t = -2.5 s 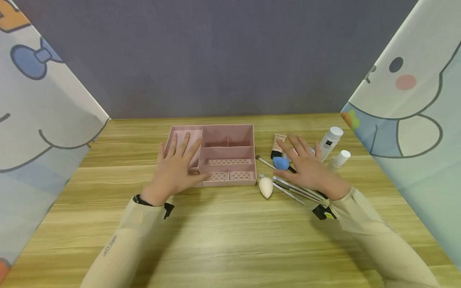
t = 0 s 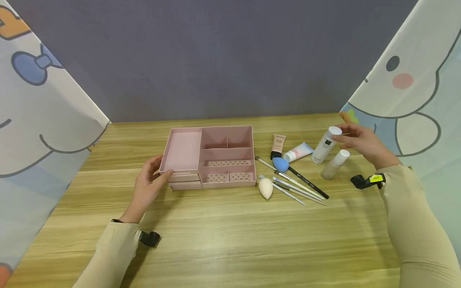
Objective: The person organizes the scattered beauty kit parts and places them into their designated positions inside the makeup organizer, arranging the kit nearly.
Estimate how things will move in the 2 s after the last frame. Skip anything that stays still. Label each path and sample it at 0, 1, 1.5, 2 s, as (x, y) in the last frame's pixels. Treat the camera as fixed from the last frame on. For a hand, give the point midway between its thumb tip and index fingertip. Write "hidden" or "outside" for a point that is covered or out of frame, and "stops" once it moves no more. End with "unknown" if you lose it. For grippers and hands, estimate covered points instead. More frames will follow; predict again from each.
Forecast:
tall white bottle with dark label: (326, 144) (329, 137) (328, 127) (323, 121)
right hand: (337, 133) (343, 124) (342, 113) (337, 106)

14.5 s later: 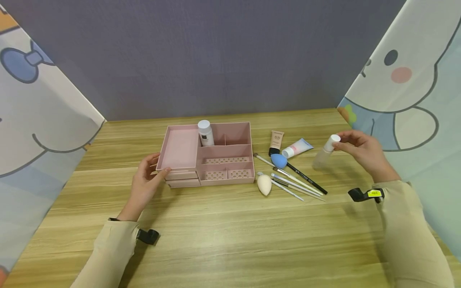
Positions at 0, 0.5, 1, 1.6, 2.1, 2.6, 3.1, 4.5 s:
small foundation bottle with white cap: (326, 153) (313, 147) (299, 140) (283, 137) (268, 136) (249, 137) (236, 138) (221, 128)
right hand: (338, 142) (325, 136) (308, 129) (290, 124) (273, 122) (252, 123) (236, 125) (221, 114)

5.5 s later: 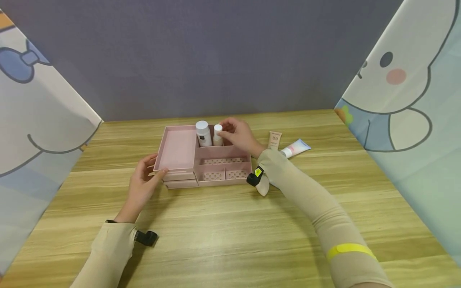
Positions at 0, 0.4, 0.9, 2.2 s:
right hand: (216, 129) (215, 133) (215, 133) (240, 110)

